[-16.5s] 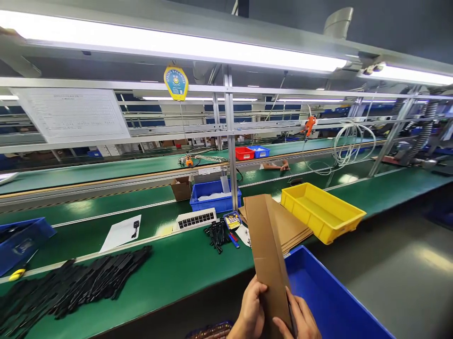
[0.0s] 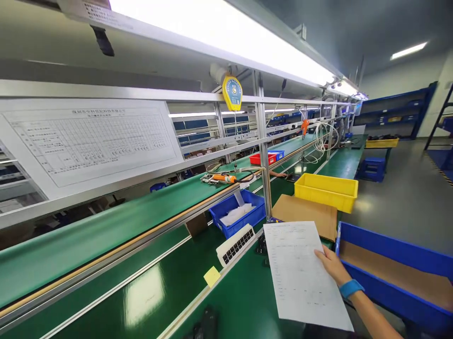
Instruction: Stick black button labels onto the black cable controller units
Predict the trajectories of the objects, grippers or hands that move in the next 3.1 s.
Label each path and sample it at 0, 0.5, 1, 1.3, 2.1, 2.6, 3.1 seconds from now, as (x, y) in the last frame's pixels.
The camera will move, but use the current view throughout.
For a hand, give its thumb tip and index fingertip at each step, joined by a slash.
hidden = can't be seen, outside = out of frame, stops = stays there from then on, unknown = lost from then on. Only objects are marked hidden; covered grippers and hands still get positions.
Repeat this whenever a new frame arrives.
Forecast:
printed paper form: (303, 273) (303, 177) (288, 159) (288, 161) (286, 163) (282, 153) (284, 151)
right hand: (313, 249)/(308, 245) (308, 163)/(305, 163) (292, 153)/(289, 154) (292, 156)/(289, 155) (287, 154)/(284, 155) (284, 146)/(282, 147) (286, 144)/(285, 144)

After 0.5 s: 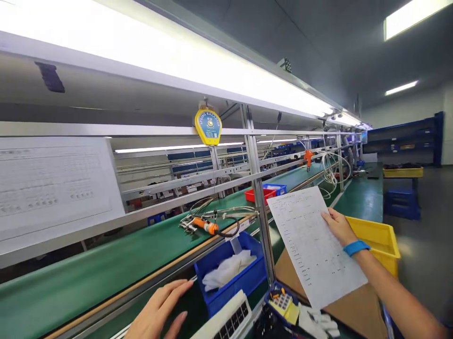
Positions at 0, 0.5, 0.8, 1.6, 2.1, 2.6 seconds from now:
printed paper form: (315, 245) (291, 202) (292, 205) (289, 207) (283, 193) (285, 190)
right hand: (321, 213)/(316, 211) (297, 193)/(293, 193) (297, 196)/(293, 194) (291, 193)/(287, 193) (286, 183)/(283, 183) (288, 179)/(287, 179)

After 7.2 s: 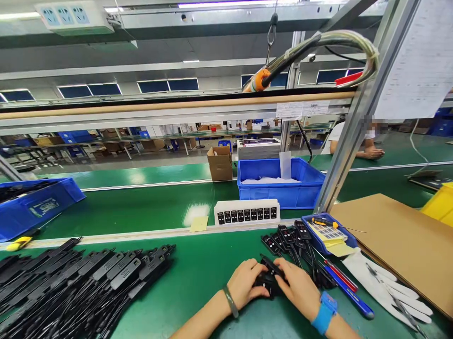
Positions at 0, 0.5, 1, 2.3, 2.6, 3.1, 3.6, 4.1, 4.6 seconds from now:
large bunch of black cable controllers: (275, 279) (268, 306) (269, 309) (273, 319) stops
left hand: (272, 297)/(268, 272) (262, 320)/(259, 294) outside/(262, 312) outside/(267, 290) outside/(268, 293) outside/(267, 290) outside/(264, 286) outside/(260, 286) outside/(258, 285)
right hand: (280, 277)/(272, 269) (272, 252)/(270, 237) (276, 298)/(267, 276) (286, 305)/(279, 306) (285, 288)/(285, 283) (286, 289)/(282, 290) (285, 290)/(285, 299) outside/(264, 279) outside/(264, 279)

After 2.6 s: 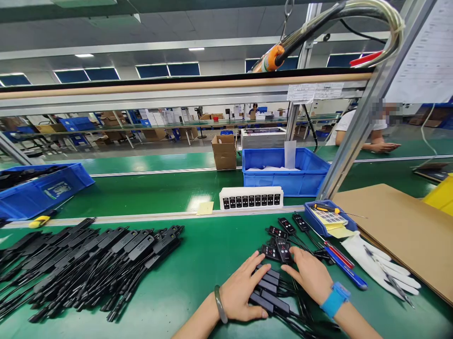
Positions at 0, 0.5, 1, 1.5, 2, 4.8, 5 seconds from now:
small bunch of black cable controllers: (287, 233) (287, 233) (287, 233) (287, 233) (287, 233) (302, 246) (288, 270)
left hand: (269, 330)/(271, 266) (269, 331)/(270, 264) (268, 332)/(267, 260) (265, 321)/(264, 259) (266, 320)/(263, 258) (298, 264)/(299, 241) (283, 292)/(285, 255)
right hand: (286, 263)/(287, 259) (287, 264)/(284, 264) (287, 264)/(286, 271) (262, 330)/(267, 254) (265, 334)/(267, 255) (390, 311)/(373, 284) (298, 253)/(289, 245)

